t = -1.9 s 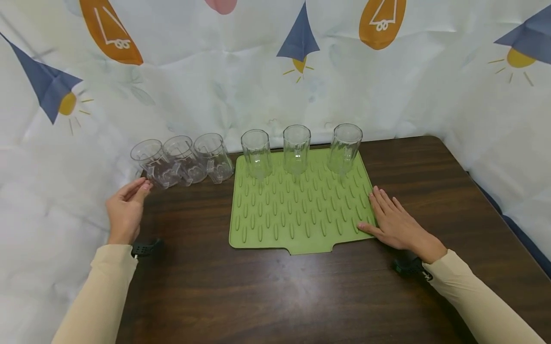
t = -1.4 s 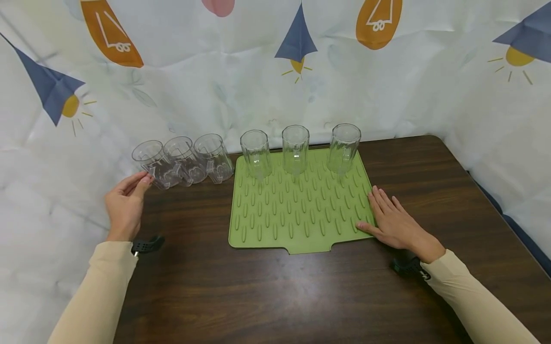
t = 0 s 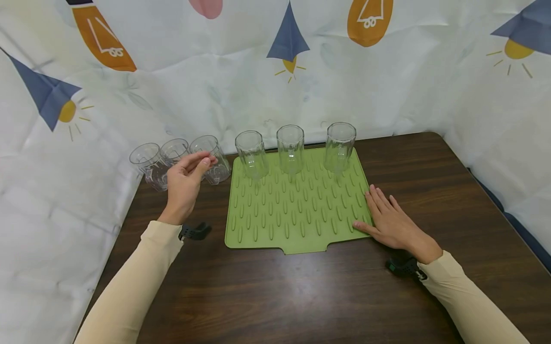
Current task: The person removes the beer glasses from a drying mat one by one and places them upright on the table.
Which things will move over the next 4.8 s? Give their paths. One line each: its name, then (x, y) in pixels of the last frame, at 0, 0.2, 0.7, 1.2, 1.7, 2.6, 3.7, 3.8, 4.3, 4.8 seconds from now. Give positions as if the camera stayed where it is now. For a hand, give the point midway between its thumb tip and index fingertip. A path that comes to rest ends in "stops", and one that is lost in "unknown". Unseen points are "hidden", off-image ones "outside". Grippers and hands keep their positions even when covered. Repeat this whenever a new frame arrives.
left hand: (199, 155) (212, 153) (240, 152) (264, 153) (281, 157) (311, 169) (328, 162) (329, 162) (333, 165) (332, 167)

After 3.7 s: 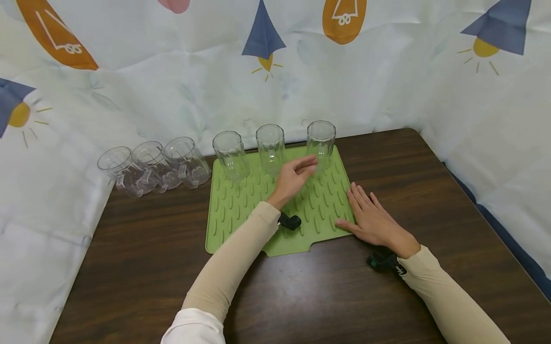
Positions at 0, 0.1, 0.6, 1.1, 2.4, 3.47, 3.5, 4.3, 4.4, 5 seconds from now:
clear glass beer mug: (319, 146) (319, 146) (319, 146) (321, 147) (317, 158) (301, 166) (301, 166) (298, 175) (298, 176) (290, 179)
left hand: (309, 162) (310, 162) (314, 164) (313, 166) (303, 182) (289, 189) (289, 190) (280, 203) (279, 204) (270, 207)

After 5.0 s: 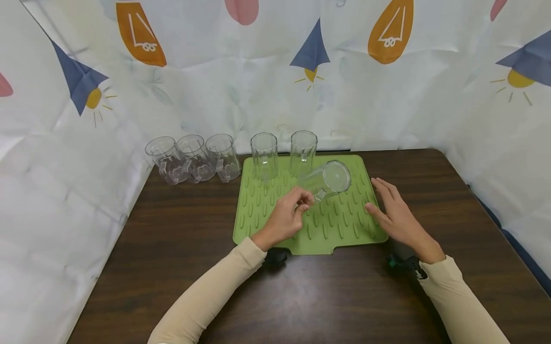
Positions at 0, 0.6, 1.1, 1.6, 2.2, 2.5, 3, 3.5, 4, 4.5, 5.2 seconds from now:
clear glass beer mug: (325, 181) (321, 186) (317, 187) (316, 190) (313, 191) stops
left hand: (303, 205) (297, 210) (292, 215) (297, 218) (299, 218) (297, 219) (297, 221) (298, 222) (300, 221) (301, 221) (302, 217)
right hand: (363, 193) (365, 184) (359, 182) (348, 185) (336, 189) (333, 189) (327, 190) stops

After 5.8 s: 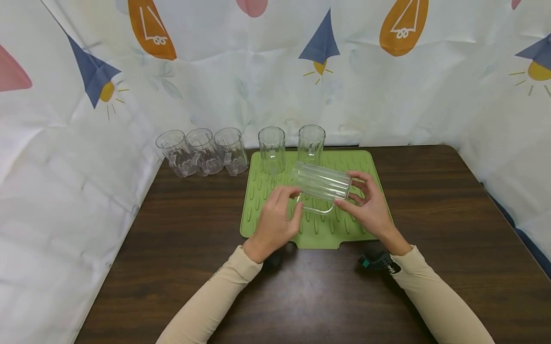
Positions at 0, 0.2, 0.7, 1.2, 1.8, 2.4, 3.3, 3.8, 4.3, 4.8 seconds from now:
clear glass beer mug: (322, 182) (321, 181) (323, 180) (324, 178) (321, 179) (318, 181) (312, 181) (308, 179) (301, 176) (293, 175)
left hand: (294, 198) (289, 196) (286, 193) (292, 198) (295, 203) (291, 204) (286, 202) (281, 200) (274, 198) (269, 196)
right hand: (337, 188) (337, 188) (337, 187) (338, 186) (335, 188) (332, 191) (334, 182) (352, 172) (362, 175) (365, 182)

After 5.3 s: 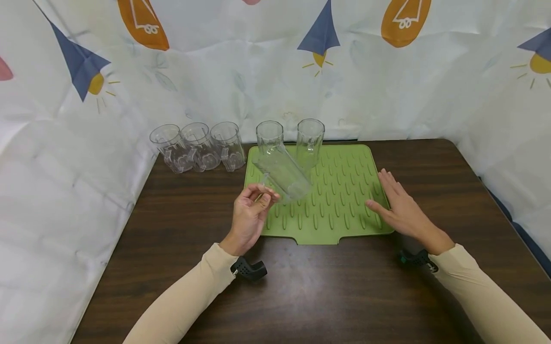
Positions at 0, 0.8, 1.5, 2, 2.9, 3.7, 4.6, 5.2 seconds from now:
clear glass beer mug: (284, 173) (254, 174) (224, 175) (211, 177) (182, 180) (167, 182) (160, 180) (161, 180)
left hand: (259, 192) (232, 196) (206, 198) (192, 198) (163, 201) (151, 202) (145, 203) (144, 201)

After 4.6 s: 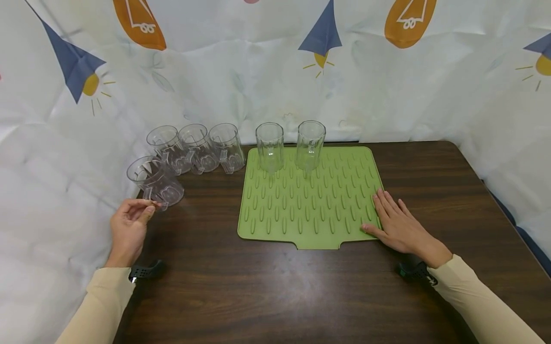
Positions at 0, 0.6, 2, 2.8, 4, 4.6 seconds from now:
left hand: (141, 206) (140, 205) (139, 186) (185, 173) (234, 166) (258, 160)

